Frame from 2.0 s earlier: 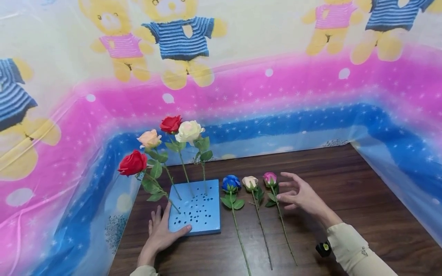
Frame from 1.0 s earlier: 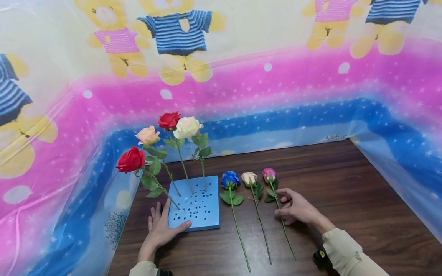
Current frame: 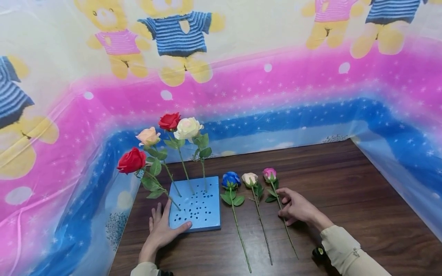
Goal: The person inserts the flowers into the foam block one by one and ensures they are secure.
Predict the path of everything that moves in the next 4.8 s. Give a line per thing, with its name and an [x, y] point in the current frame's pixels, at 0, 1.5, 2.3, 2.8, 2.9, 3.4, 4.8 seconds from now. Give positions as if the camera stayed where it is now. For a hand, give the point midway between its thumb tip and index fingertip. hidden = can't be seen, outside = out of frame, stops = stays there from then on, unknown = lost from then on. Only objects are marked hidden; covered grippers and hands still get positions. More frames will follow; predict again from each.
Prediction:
pink rose: [277, 197] [278, 176] [275, 158] [260, 152] [254, 152] [229, 152] [193, 161]
right hand: [270, 199] [269, 179] [266, 164] [250, 159] [245, 159] [222, 160] [187, 168]

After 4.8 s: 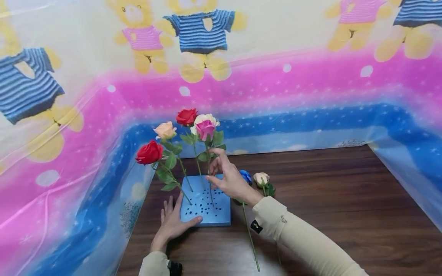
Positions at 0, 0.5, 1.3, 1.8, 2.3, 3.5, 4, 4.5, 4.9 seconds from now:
pink rose: [208, 157] [200, 162] [200, 166] [195, 165] stops
right hand: [202, 164] [196, 166] [196, 170] [195, 170] [198, 175] [231, 169] [255, 174] [264, 191] [263, 197]

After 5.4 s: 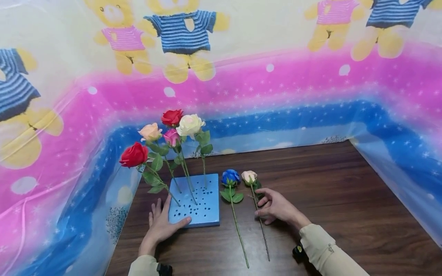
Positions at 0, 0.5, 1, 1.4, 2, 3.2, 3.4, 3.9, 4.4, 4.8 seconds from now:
small peach rose: [255, 199] [255, 199] [256, 199] [256, 199] [257, 200] [253, 174] [251, 170] [238, 162] [213, 163] [207, 162]
right hand: [249, 199] [249, 201] [249, 202] [249, 202] [250, 203] [245, 176] [243, 173] [229, 168] [208, 169] [202, 166]

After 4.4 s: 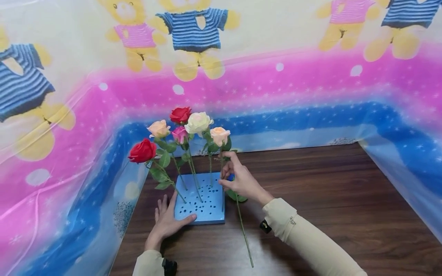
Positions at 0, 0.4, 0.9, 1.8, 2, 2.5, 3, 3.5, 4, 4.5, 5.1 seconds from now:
small peach rose: [221, 161] [214, 160] [211, 161] [211, 160] [211, 161] [220, 157] stops
right hand: [215, 167] [209, 165] [205, 165] [206, 167] [208, 168] [211, 165] [216, 164] [225, 164] [238, 173] [239, 193] [237, 201]

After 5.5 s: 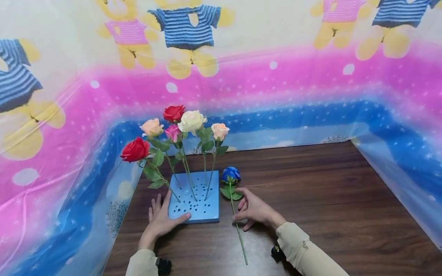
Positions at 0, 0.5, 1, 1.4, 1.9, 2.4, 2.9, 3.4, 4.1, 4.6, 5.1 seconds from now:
blue rose: [231, 197] [232, 197] [232, 197] [235, 196] [239, 195] [242, 186] [254, 176] [263, 166] [265, 156] [251, 153] [222, 154]
right hand: [229, 201] [227, 204] [228, 204] [230, 203] [232, 198] [236, 189] [247, 177] [254, 168] [255, 161] [242, 161] [218, 164]

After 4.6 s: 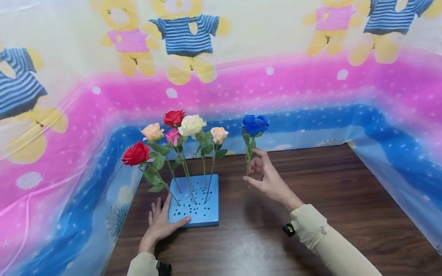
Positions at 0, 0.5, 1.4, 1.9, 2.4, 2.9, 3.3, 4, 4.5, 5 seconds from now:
blue rose: [249, 155] [223, 156] [191, 161] [174, 167] [164, 173] [163, 174] [164, 174] [168, 169] [180, 168] [180, 168]
right hand: [241, 163] [217, 166] [186, 169] [172, 174] [163, 178] [161, 178] [162, 180] [166, 185] [171, 184] [178, 183]

